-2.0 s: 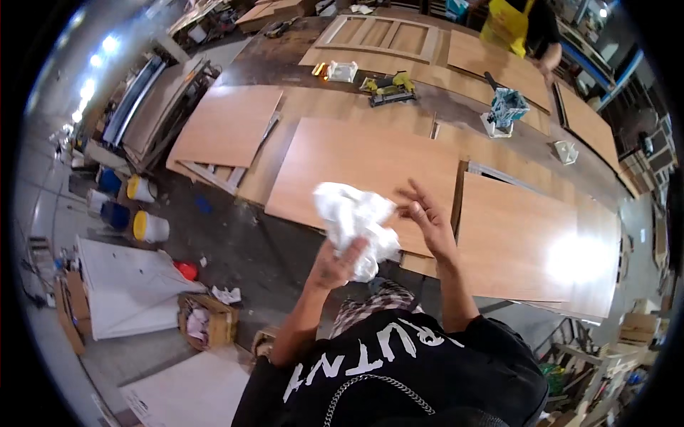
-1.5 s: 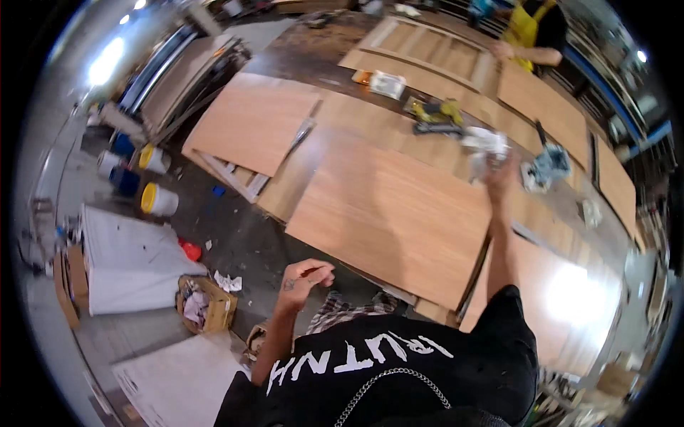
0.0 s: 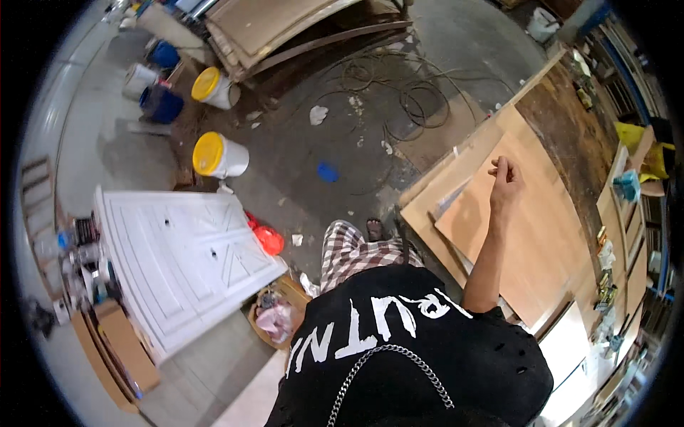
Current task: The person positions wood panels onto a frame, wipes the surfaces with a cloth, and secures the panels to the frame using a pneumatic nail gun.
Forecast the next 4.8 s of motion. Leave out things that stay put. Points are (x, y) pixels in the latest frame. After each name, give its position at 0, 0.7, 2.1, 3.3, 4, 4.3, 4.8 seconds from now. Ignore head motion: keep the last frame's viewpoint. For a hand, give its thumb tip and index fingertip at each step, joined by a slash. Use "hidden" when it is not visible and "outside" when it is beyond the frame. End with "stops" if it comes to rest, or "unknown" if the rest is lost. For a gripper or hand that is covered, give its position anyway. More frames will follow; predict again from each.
yellow and black pneumatic nail gun with hose: (584, 96) (584, 96) (471, 52) (244, 386) outside hidden (547, 362)
left hand: (303, 300)/(302, 304) (261, 87)/(259, 90) (385, 20)/(379, 23) (248, 344)/(259, 357) (437, 325)/(436, 319) (453, 321)/(452, 314) (435, 317)/(433, 309)
right hand: (506, 160)/(499, 161) (499, 94)/(494, 103) (472, 63)/(474, 58) (256, 376)/(260, 376) outside unknown

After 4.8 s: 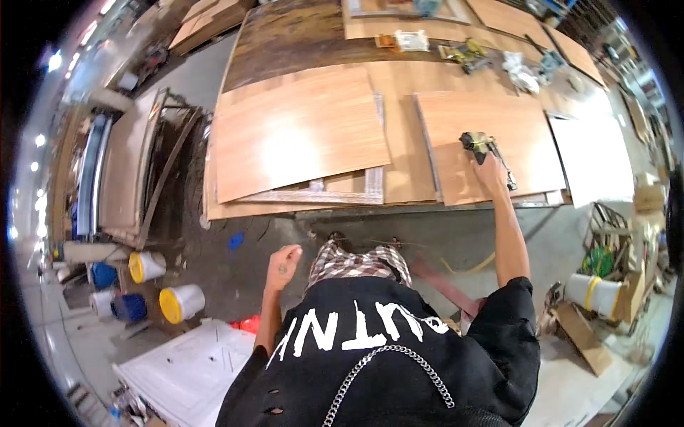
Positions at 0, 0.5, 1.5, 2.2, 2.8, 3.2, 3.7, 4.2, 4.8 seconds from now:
light wood veneer panel: (299, 130) (299, 130) (294, 140) (297, 146) (286, 150) (292, 148) (296, 148) (299, 152) (301, 151)
left hand: (300, 252)/(298, 248) (228, 234)/(223, 232) (230, 208)/(224, 202) (226, 209)/(218, 201) (221, 202)/(216, 194) (226, 202)/(221, 195) (223, 204)/(220, 199) (218, 203)/(216, 199) (217, 204)/(215, 199)
right hand: (474, 161)/(487, 156) (412, 163)/(414, 159) (403, 164)/(401, 163) (401, 192)/(398, 192) (401, 201)/(403, 196) (401, 202)/(404, 196) (399, 205)/(404, 199) (393, 206)/(400, 199) (387, 206)/(396, 200)

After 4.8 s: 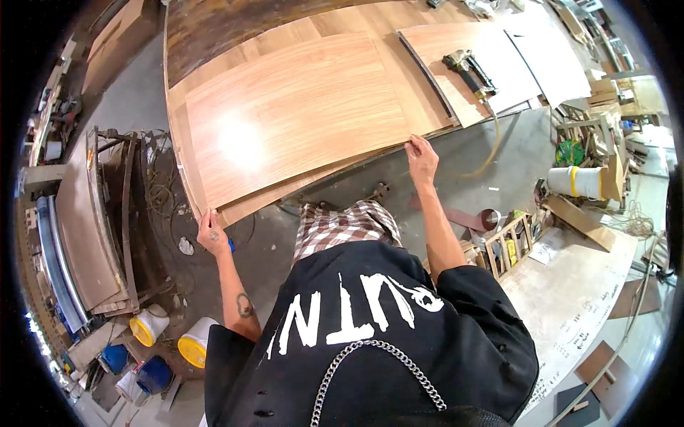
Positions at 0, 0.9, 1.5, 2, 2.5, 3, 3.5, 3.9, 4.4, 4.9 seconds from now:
yellow and black pneumatic nail gun with hose: (470, 74) (470, 74) (470, 74) (470, 74) (468, 71) (452, 148) (440, 160) (457, 158) (448, 167) (437, 160)
left hand: (212, 212)/(208, 208) (215, 214)/(212, 211) (222, 210)/(214, 213) (379, 116)/(369, 94) (380, 120)/(374, 95) (379, 124)/(368, 98) (382, 121)/(371, 97) (405, 148)/(396, 128) (399, 154)/(394, 137) (399, 154)/(397, 134)
right hand: (407, 145)/(413, 136) (413, 144)/(416, 138) (407, 147)/(409, 143) (405, 151)/(405, 143) (455, 75)/(465, 56) (447, 156)/(451, 154) (437, 169)/(437, 159) (450, 166)/(452, 158) (444, 171)/(445, 164) (433, 167)/(435, 158)

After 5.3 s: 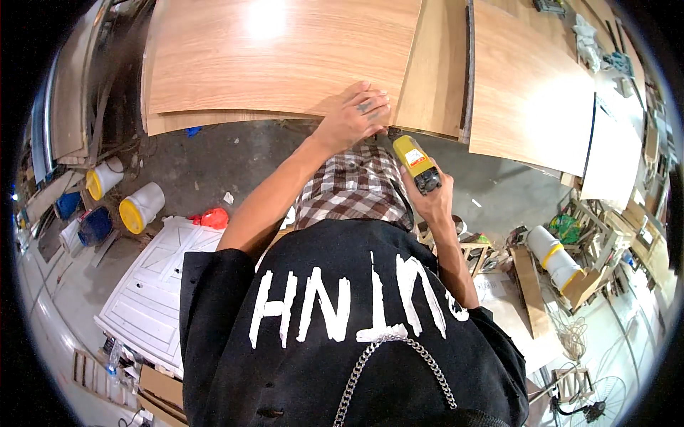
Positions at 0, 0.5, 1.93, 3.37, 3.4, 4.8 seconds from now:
white cloth: (586, 43) (586, 43) (595, 48) (345, 29) (355, 39) outside
yellow and black pneumatic nail gun with hose: (415, 163) (409, 166) (511, 94) stops
left hand: (380, 131)/(390, 109) (376, 133)/(386, 108) (358, 84)/(319, 61) (334, 21)/(363, 20) (344, 33)/(373, 33) (229, 95)/(249, 115)
right hand: (405, 176)/(415, 161) (405, 184)/(414, 165) (573, 47)/(587, 47) (355, 107)/(388, 59) (358, 112)/(406, 63) (530, 1)/outside

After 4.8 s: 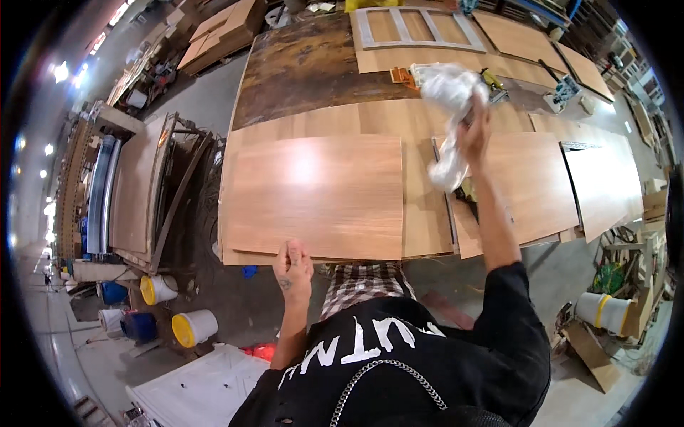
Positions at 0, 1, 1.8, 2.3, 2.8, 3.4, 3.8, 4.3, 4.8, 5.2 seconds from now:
white cloth: (451, 112) (454, 105) (454, 105) (454, 105) (454, 105) (454, 105) (454, 105) (454, 105) (449, 108) (435, 111)
left hand: (294, 241)/(305, 254) (239, 182)/(263, 159) (256, 169)/(253, 163) (252, 172)/(248, 167) (245, 167)/(243, 166) (257, 169)/(256, 166) (258, 168)/(259, 166) (255, 172)/(254, 169) (244, 172)/(242, 171) (239, 169)/(237, 169)
right hand: (460, 121)/(470, 97) (277, 148)/(291, 128) (266, 161)/(270, 147) (326, 154)/(335, 140) (408, 161)/(408, 160) (425, 160)/(429, 167) (420, 157)/(422, 164) (419, 161)/(420, 166) (436, 113)/(452, 104) (420, 120)/(423, 119)

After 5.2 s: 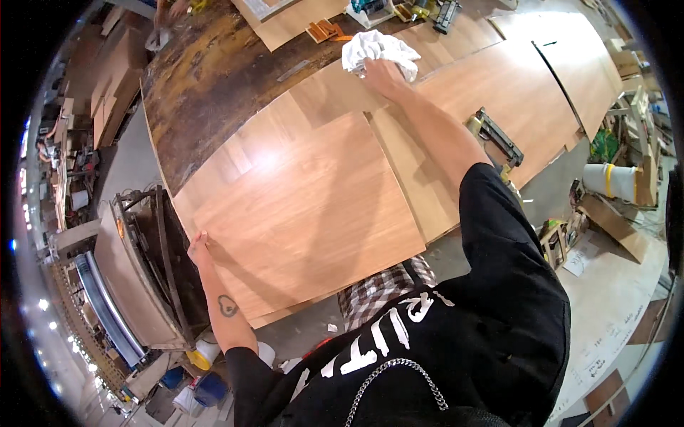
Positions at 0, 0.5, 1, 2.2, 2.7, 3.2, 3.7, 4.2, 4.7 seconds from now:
white cloth: (379, 56) (379, 61) (368, 53) (351, 72) stops
yellow and black pneumatic nail gun with hose: (495, 142) (495, 142) (495, 142) (361, 154) (181, 213) (185, 205) (184, 205) (202, 211) (322, 270)
left hand: (205, 232)/(203, 231) (204, 233)/(203, 231) (203, 233)/(202, 233) (220, 220)/(220, 218) (219, 220)/(218, 216) (220, 219)/(220, 214) (220, 219)/(220, 216) (221, 248)/(216, 240) (265, 300)/(250, 307)
right hand: (367, 73)/(368, 70) (364, 81)/(366, 81) (371, 67)/(376, 52) (338, 138)/(360, 116) (179, 211)/(186, 203) (183, 204)/(188, 196) (183, 204)/(187, 197) (200, 209)/(208, 199) (323, 272)/(330, 257)

